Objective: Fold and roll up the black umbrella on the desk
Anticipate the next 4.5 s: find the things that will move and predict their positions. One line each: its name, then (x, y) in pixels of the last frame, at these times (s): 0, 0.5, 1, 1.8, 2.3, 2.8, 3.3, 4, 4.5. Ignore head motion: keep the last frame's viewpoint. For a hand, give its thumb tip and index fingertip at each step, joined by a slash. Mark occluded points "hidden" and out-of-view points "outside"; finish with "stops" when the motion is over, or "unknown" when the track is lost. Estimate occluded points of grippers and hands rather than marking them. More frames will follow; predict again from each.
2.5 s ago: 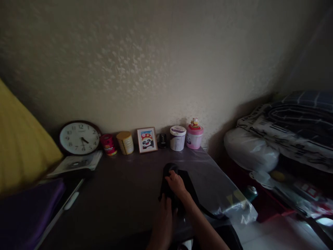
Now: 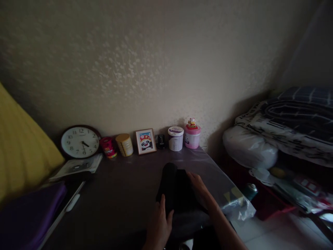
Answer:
left hand: (169, 209)/(163, 195) (169, 208)/(162, 195) (169, 208)/(161, 196) (169, 208)/(161, 197) (169, 215)/(162, 193) (168, 213)/(161, 193) (168, 211)/(160, 193) (166, 208)/(157, 192) (164, 207)/(156, 192)

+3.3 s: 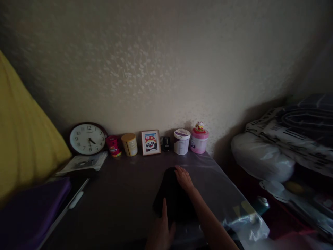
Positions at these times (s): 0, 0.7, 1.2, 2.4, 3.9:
right hand: (177, 172)/(174, 167) (187, 179)/(187, 182) (190, 180)/(188, 183) (169, 176)/(171, 174) (166, 190)/(161, 189)

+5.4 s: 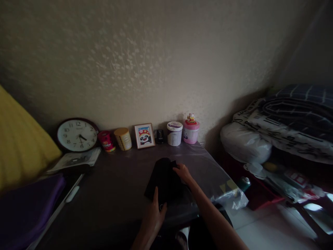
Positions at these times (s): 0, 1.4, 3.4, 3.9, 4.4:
black folding umbrella: (164, 182) (161, 180) (170, 172) stops
right hand: (174, 168)/(174, 165) (163, 168)/(168, 166) (170, 168)/(173, 162) stops

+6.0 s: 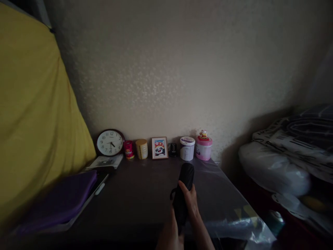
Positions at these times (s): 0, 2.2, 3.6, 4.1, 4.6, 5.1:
black folding umbrella: (183, 192) (175, 186) (172, 189) (173, 189) (173, 189) (171, 192)
right hand: (180, 181)/(184, 182) (172, 182)/(178, 181) (178, 189)/(177, 190) (171, 187)/(170, 189) (170, 185)/(170, 189) (182, 182)/(180, 182)

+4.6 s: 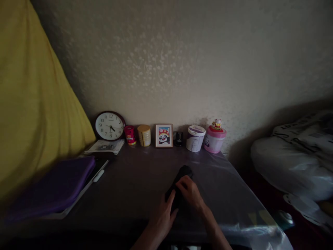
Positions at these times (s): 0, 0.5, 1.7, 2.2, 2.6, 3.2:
black folding umbrella: (180, 187) (177, 190) (178, 188) (179, 189) (177, 187) (172, 185)
left hand: (175, 208)/(174, 190) (165, 221)/(166, 195) (165, 218)/(166, 195) (165, 217)/(169, 195) (167, 214)/(169, 194) (157, 212)/(163, 191)
right hand: (177, 182)/(176, 186) (190, 179)/(188, 178) (199, 187)/(196, 185) stops

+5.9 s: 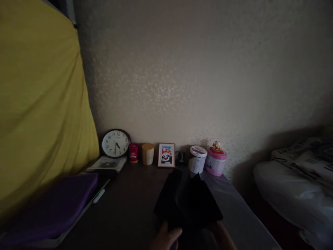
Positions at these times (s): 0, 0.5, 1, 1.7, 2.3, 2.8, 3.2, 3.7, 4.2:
black folding umbrella: (185, 203) (187, 211) (190, 213) (193, 219) (192, 217) (192, 217) (192, 216) (192, 217) (194, 218)
left hand: (181, 227)/(181, 226) (183, 230)/(179, 216) (180, 242)/(172, 221) (177, 249)/(174, 222) outside/(175, 224) outside/(181, 216) outside/(179, 216) outside/(176, 217) (183, 247)/(176, 217)

